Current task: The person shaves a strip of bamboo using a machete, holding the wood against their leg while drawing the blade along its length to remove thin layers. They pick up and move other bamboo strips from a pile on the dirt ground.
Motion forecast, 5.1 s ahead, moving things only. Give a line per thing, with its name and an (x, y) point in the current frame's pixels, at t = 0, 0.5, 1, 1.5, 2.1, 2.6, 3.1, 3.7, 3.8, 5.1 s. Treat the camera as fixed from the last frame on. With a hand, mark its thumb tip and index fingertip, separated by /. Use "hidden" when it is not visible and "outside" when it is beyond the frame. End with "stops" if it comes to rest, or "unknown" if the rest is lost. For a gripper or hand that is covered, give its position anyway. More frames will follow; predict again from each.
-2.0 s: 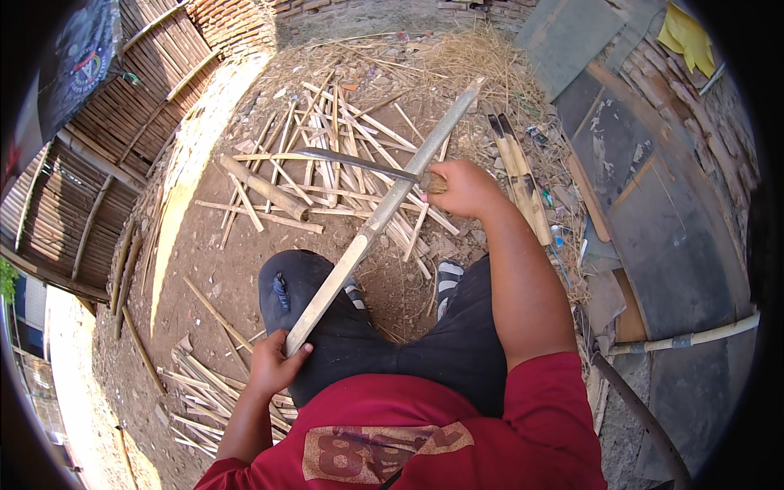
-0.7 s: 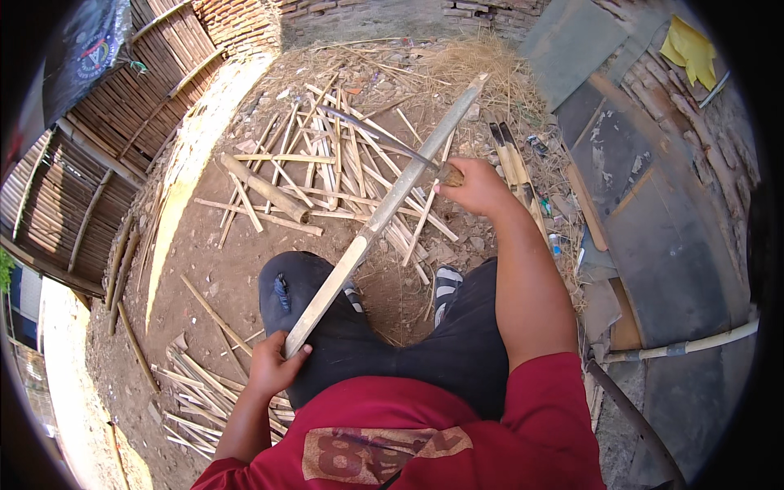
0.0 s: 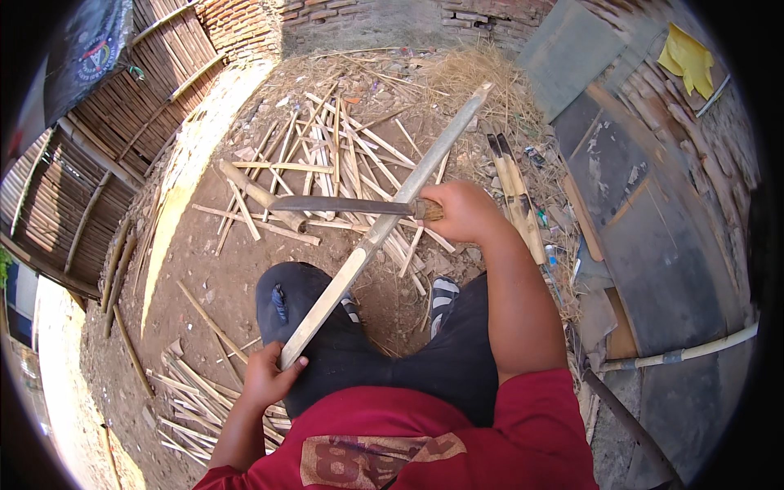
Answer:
machete with wooden handle: (359, 206) (359, 206) (360, 204) (371, 185) (364, 192) (365, 192) (367, 192) (367, 186) (364, 195) (387, 159)
right hand: (427, 221)/(420, 193) (424, 220)/(423, 193) (421, 226)/(427, 200) (430, 217)/(431, 190) (418, 222)/(420, 196) (421, 221)/(421, 195) (421, 222)/(423, 200) (423, 221)/(425, 193) (423, 222)/(425, 193) (434, 203)/(444, 181)

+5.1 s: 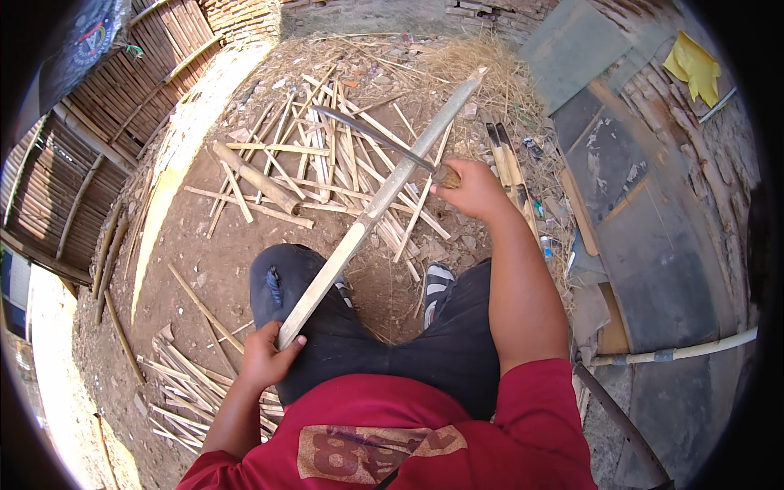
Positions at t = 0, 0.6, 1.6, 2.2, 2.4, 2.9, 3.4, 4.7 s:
machete with wooden handle: (388, 142) (373, 163) (378, 156) (379, 157) (382, 160) (381, 159) (370, 168) (398, 133)
right hand: (435, 189)/(444, 166) (425, 204)/(432, 178) (429, 199)/(435, 172) (428, 202)/(436, 175) (429, 202)/(437, 177) (427, 202)/(438, 175) (425, 208)/(431, 180) (439, 185)/(444, 162)

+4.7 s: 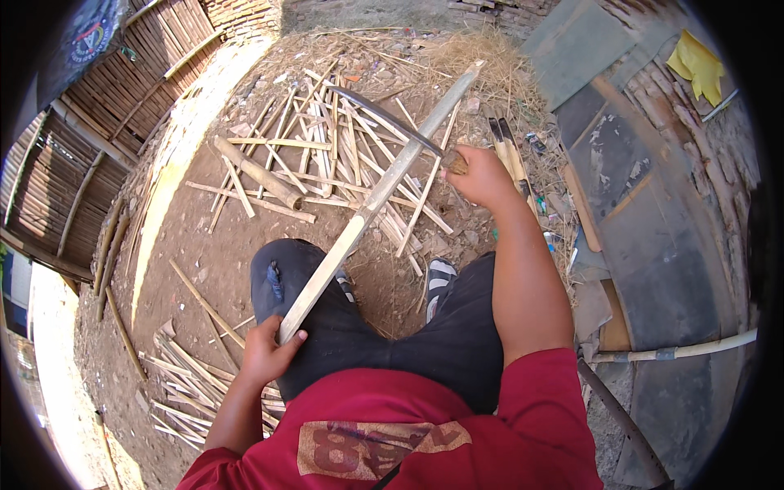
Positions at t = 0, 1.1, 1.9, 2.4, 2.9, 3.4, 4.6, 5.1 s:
machete with wooden handle: (399, 126) (418, 101) (458, 86) (348, 159) (314, 225) (323, 197) (322, 181) (352, 158)
wide bamboo strip: (380, 195) (365, 186) (360, 206) (373, 183) (378, 176) (372, 176) (360, 155) (329, 130)
left hand: (304, 335)/(288, 333) (272, 341)/(257, 343) (255, 352)/(239, 354) (265, 337)/(250, 337) (265, 323)/(248, 324) (266, 321)/(247, 320) (263, 308)/(238, 301) (244, 300)/(218, 299)
right hand: (441, 179)/(446, 156) (445, 172)/(445, 150) (462, 152)/(471, 141) (429, 186)/(432, 164) (406, 207)/(409, 186) (411, 207)/(411, 184) (417, 199)/(418, 178) (439, 189)/(442, 170)

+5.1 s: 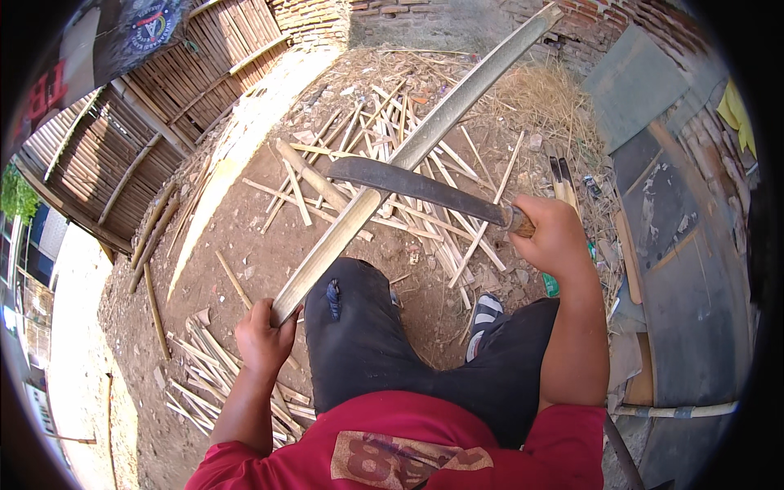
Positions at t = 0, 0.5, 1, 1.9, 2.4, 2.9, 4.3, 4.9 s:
machete with wooden handle: (431, 191) (425, 193) (506, 125) (419, 204) (503, 135) (417, 215) (510, 132) (537, 135)
wide bamboo strip: (407, 157) (418, 179) (409, 189) (438, 225) (411, 236) (406, 235) (247, 246) (269, 285)
left hand: (299, 310)/(273, 305) (308, 316)/(283, 313) (302, 325)/(279, 324) (302, 349)/(282, 343) (283, 362)/(266, 356) (305, 380)/(297, 383) (258, 346)/(249, 357) (291, 331)/(271, 320)
right hand: (509, 234)/(515, 216) (496, 221)/(503, 202) (520, 194)/(532, 179) (498, 233)/(498, 210) (525, 207)/(536, 188) (487, 245)/(490, 228) (512, 205)/(520, 198) (529, 196)/(538, 199)

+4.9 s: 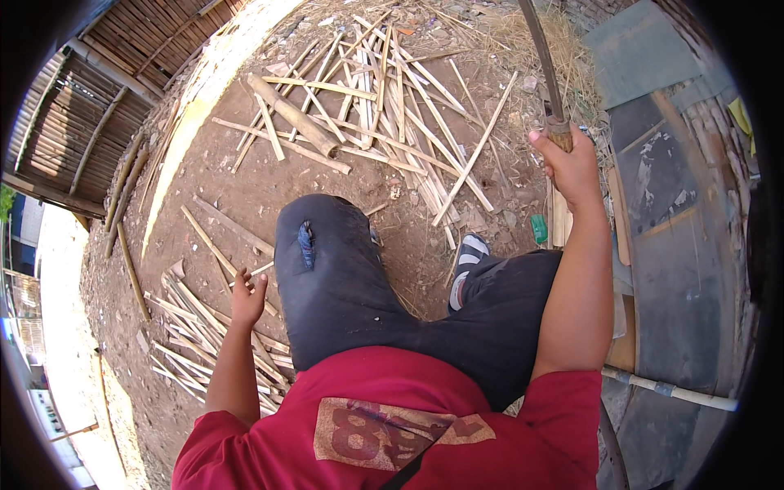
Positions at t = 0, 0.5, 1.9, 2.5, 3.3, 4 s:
machete with wooden handle: (548, 71) (622, 109) (605, 98) (626, 121) (630, 124) (502, 85)
thin bamboo strip: (479, 149) (479, 149) (479, 149) (493, 129) (496, 106) (473, 59)
left hand: (264, 277)/(244, 267) (305, 256)/(289, 248) (292, 195)/(286, 193) (454, 202)/(432, 185) (450, 148)/(431, 159) (330, 179)/(320, 191)
right hand: (533, 135)/(542, 140) (591, 152)/(595, 160) (570, 122)/(580, 135) (594, 139)/(598, 150) (601, 142)/(601, 152) (530, 162)/(539, 153)

